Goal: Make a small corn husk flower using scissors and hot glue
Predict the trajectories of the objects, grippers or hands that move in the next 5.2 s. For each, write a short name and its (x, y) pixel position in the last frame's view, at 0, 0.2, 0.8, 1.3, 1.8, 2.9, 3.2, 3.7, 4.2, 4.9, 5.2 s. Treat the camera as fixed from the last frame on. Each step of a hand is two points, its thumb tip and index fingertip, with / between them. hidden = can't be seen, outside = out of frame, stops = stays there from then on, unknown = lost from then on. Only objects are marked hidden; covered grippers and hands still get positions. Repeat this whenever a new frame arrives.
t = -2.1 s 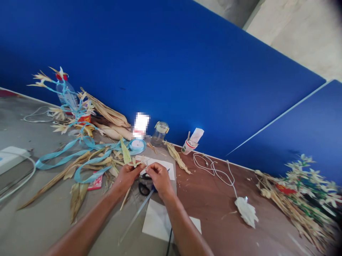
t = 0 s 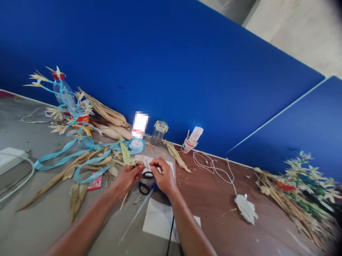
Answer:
small corn husk flower: (146, 166) (144, 169) (135, 159) (136, 158) (148, 167) (144, 166) (139, 167) (143, 165) (149, 168) (152, 173) (151, 175)
left hand: (145, 167)/(144, 170) (143, 165)/(142, 167) (139, 162)/(140, 163) (140, 162)/(140, 164) (146, 167)/(148, 167) (148, 167)/(143, 174) (149, 169)/(146, 173) (147, 169)/(149, 167) (148, 171)/(147, 170) (152, 177)/(151, 169) (152, 178)/(151, 175)
right hand: (153, 167)/(150, 167) (149, 173)/(146, 174) (141, 198)/(141, 200) (139, 204)/(137, 205) (153, 169)/(154, 170) (148, 166)/(148, 169) (153, 164)/(154, 167) (156, 163)/(156, 167) (155, 164)/(155, 167) (155, 166)/(156, 170) (153, 169)/(155, 172)

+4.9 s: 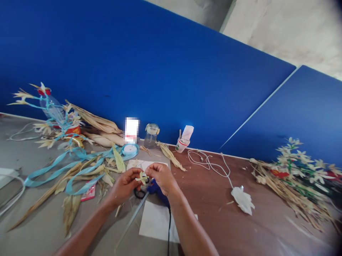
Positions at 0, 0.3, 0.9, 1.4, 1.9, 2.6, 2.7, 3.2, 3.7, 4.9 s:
small corn husk flower: (143, 177) (142, 179) (142, 180) (136, 170) (129, 166) stops
blue hot glue gun: (155, 188) (155, 188) (155, 188) (155, 188) (156, 184) (167, 179) (164, 178) (146, 176) stops
left hand: (143, 180)/(142, 173) (143, 181)/(143, 179) (142, 180)/(143, 181) (136, 173)/(136, 173) (129, 167)/(129, 168) stops
right hand: (145, 169)/(147, 173) (144, 172)/(146, 175) (142, 173)/(146, 177) (153, 165)/(153, 170) (157, 204)/(160, 185) (162, 190)/(163, 182) unknown

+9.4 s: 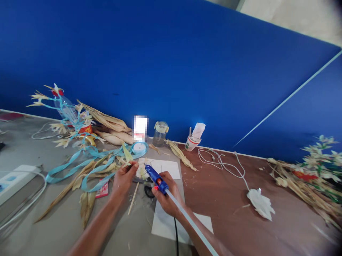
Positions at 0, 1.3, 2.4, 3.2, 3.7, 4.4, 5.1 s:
small corn husk flower: (136, 163) (141, 169) (145, 170) stops
blue hot glue gun: (157, 179) (165, 192) (161, 198) stops
left hand: (139, 164)/(137, 166) (142, 166)/(140, 169) (147, 171)/(146, 176) (145, 170)/(147, 169) (146, 173)/(149, 166) (144, 171)/(144, 170) (144, 170)/(143, 169)
right hand: (155, 187)/(157, 187) (173, 203)/(171, 193) (150, 171)/(149, 175) (152, 166)/(151, 169) (152, 162)/(153, 163) (149, 164)/(150, 165) (147, 166)/(148, 167)

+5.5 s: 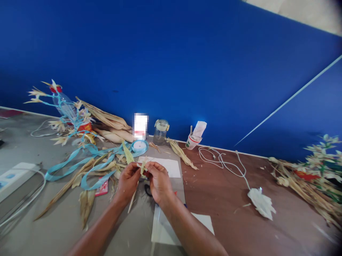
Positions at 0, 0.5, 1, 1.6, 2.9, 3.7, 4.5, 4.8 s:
left hand: (144, 168)/(143, 168) (144, 168)/(142, 168) (143, 168)/(141, 168) (144, 168)/(142, 168) (143, 168)/(140, 169) (140, 166)/(137, 167) stops
right hand: (146, 165)/(147, 166) (150, 163)/(147, 166) (149, 166)/(148, 166) (152, 162)/(147, 166) (160, 163)/(150, 163) (179, 152)/(182, 150) (160, 156)/(158, 154) (141, 171)/(140, 165)

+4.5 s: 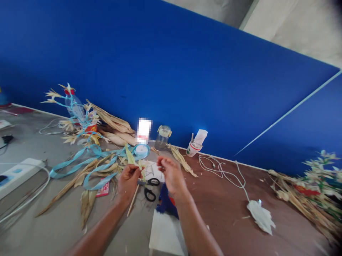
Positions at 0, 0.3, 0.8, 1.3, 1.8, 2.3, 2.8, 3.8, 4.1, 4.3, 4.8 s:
left hand: (141, 167)/(139, 169) (142, 169)/(140, 169) (144, 171)/(143, 172) (146, 172)/(144, 174) (146, 172)/(144, 175) (146, 173)/(144, 175) (147, 172)/(147, 171) (146, 170)/(146, 170) (146, 171)/(147, 171) stops
right hand: (163, 160)/(161, 158) (144, 173)/(144, 167) (142, 173)/(145, 168) (143, 174)/(147, 170) (143, 174)/(145, 172) (144, 173)/(144, 174) unknown

